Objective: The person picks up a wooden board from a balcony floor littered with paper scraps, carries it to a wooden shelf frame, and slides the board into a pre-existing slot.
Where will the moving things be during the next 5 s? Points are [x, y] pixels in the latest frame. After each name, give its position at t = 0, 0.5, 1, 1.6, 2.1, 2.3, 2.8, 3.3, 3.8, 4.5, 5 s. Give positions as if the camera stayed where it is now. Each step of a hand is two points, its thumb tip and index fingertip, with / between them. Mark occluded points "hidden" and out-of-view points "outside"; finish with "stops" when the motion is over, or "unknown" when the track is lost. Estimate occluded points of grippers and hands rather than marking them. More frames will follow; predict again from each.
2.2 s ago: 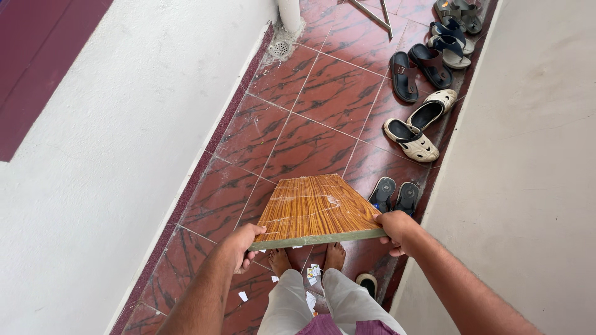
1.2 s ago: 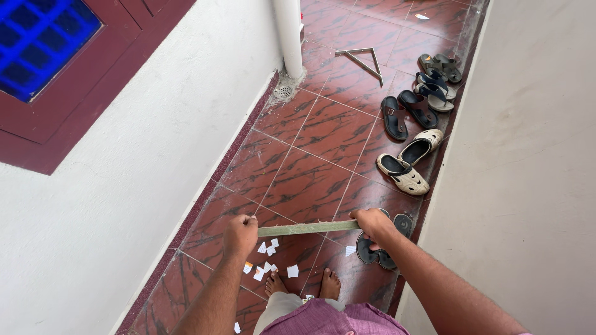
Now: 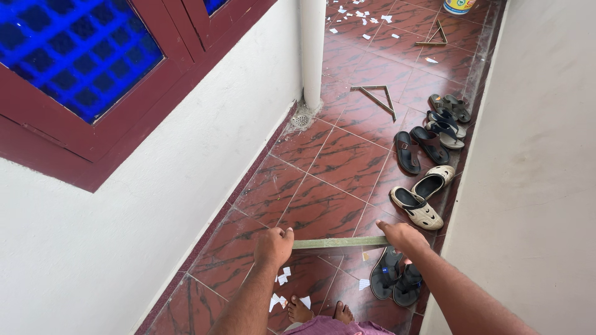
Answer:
wooden board with pale green edge: [337, 245] [311, 229] [295, 223] [254, 246] [242, 250] [249, 241] [257, 232] [261, 239] [250, 281] [233, 309] outside
left hand: [289, 230]/[285, 241] [262, 221]/[262, 230] [281, 233]/[265, 238] [240, 270]/[230, 271] [233, 280]/[228, 278] [241, 274]/[236, 277] [256, 267]/[247, 273] [271, 273]/[263, 284] [270, 317]/[267, 321] outside outside
right hand: [379, 221]/[391, 237] [345, 185]/[366, 196] [304, 181]/[322, 191] [265, 235]/[274, 215] [245, 220]/[241, 216] [245, 215]/[241, 210] [246, 206]/[240, 204] [247, 217]/[237, 217] [242, 247]/[239, 252] [226, 275]/[220, 279] [179, 333]/outside

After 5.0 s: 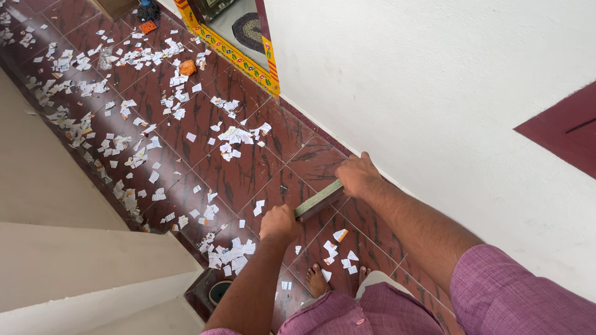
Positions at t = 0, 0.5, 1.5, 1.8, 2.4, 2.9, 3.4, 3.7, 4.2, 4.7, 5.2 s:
wooden board with pale green edge: [320, 201] [290, 178] [284, 135] [263, 132] [256, 137] [262, 132] [228, 117] [203, 120] [179, 121] [142, 112] [122, 100]
left hand: [298, 222]/[289, 220] [275, 202]/[267, 202] [260, 163]/[256, 156] [234, 140]/[235, 138] [232, 145]/[234, 142] [239, 155]/[237, 152] [210, 143]/[207, 140] [188, 146]/[181, 147] [172, 147]/[169, 152] [126, 134]/[124, 139] [102, 127]/[104, 127]
right hand: [350, 190]/[345, 183] [315, 155]/[309, 153] [305, 125]/[303, 117] [289, 122]/[291, 116] [285, 128]/[290, 124] [290, 114]/[288, 114] [243, 89]/[234, 89] [208, 86]/[199, 89] [187, 88]/[178, 94] [156, 82]/[150, 85] [137, 80]/[134, 74]

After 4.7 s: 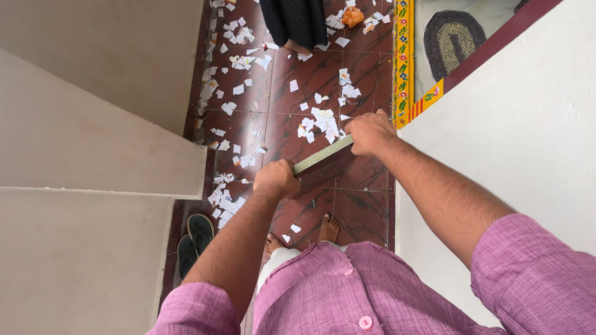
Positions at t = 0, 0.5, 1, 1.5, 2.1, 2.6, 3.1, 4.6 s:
wooden board with pale green edge: [325, 165] [317, 137] [321, 142] [333, 154] [317, 153] [308, 146] [324, 107] [364, 98]
left hand: [297, 181]/[290, 175] [283, 155]/[282, 148] [282, 157]/[285, 147] [301, 162]/[294, 122] [295, 173]/[275, 128] [289, 166]/[266, 129] [306, 144]/[286, 121] [339, 95]/[333, 70]
right hand: [361, 147]/[351, 139] [346, 130]/[346, 114] [350, 141]/[352, 127] [366, 163]/[372, 155] [350, 157]/[355, 143] [350, 142]/[352, 135] [355, 73]/[357, 57] [397, 108]/[402, 99]

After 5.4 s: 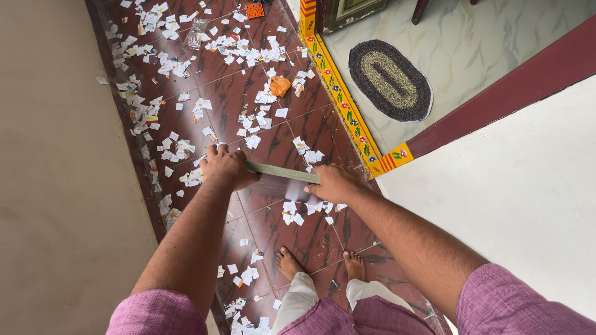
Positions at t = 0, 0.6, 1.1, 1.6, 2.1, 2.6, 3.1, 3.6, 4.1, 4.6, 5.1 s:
wooden board with pale green edge: [279, 181] [270, 154] [262, 137] [264, 143] [262, 143] [247, 136] [252, 118] [253, 106] [255, 104] [255, 100] [239, 84]
left hand: [259, 178]/[242, 158] [246, 150]/[232, 131] [240, 144]/[218, 135] [240, 156]/[217, 155] [242, 170]/[219, 163] [212, 156]/[197, 149] [214, 131]/[198, 89] [224, 114]/[199, 60] [228, 111]/[213, 65] [221, 107]/[208, 64] [210, 104]/[178, 68]
right hand: [308, 190]/[315, 180] [302, 162]/[304, 152] [296, 131]/[296, 115] [292, 119]/[284, 110] [288, 111]/[284, 109] [271, 117]/[265, 101] [289, 110]/[290, 96] [286, 111]/[295, 101] [286, 110]/[289, 101] [292, 99]/[291, 95] [267, 63]/[265, 59]

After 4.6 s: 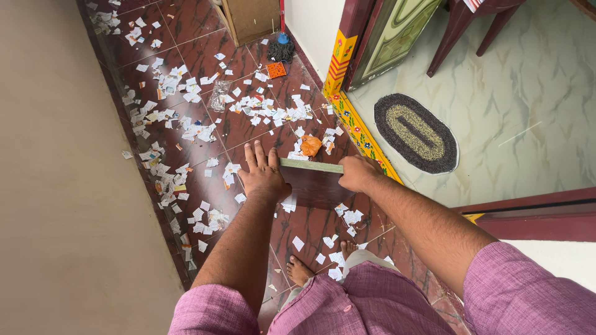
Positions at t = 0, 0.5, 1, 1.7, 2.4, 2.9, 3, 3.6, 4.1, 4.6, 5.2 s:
wooden board with pale green edge: [312, 181] [298, 166] [287, 149] [280, 146] [294, 132] [296, 129] [296, 125] [306, 124] [316, 122] [314, 119] [312, 118]
left hand: [282, 188]/[272, 148] [271, 184]/[244, 151] [261, 179]/[235, 157] [259, 178]/[231, 150] [276, 150]/[253, 114] [272, 150]/[253, 113] [275, 147]/[253, 109] [284, 131]/[280, 95] [293, 126]/[295, 91] [291, 121]/[295, 84] [291, 121]/[293, 84]
right hand: [347, 179]/[344, 174] [325, 148]/[322, 141] [314, 122]/[313, 119] [307, 127]/[305, 117] [329, 123]/[328, 112] [328, 122]/[330, 114] [327, 120]/[329, 111] [334, 144]/[340, 137] [340, 146]/[347, 142] [345, 140]/[343, 131] [344, 141]/[348, 139]

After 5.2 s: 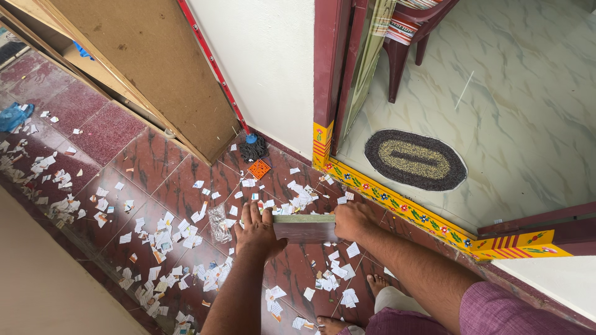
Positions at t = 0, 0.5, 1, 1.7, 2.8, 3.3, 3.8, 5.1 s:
wooden board with pale green edge: [303, 227] [299, 229] [304, 236] [299, 233] [283, 215] [284, 211] [253, 231] [212, 225]
left hand: [286, 243]/[267, 208] [283, 247]/[260, 214] [309, 279]/[269, 252] [315, 278]/[273, 266] [292, 265]/[283, 261] [293, 263]/[286, 261] [228, 275]/[222, 264] [187, 265]/[184, 262]
right hand: [343, 230]/[345, 224] [338, 226]/[337, 221] [332, 211]/[331, 203] [310, 195]/[302, 196] [285, 178]/[281, 173] [286, 171]/[285, 173] [276, 198]/[272, 189] [242, 196]/[240, 193]

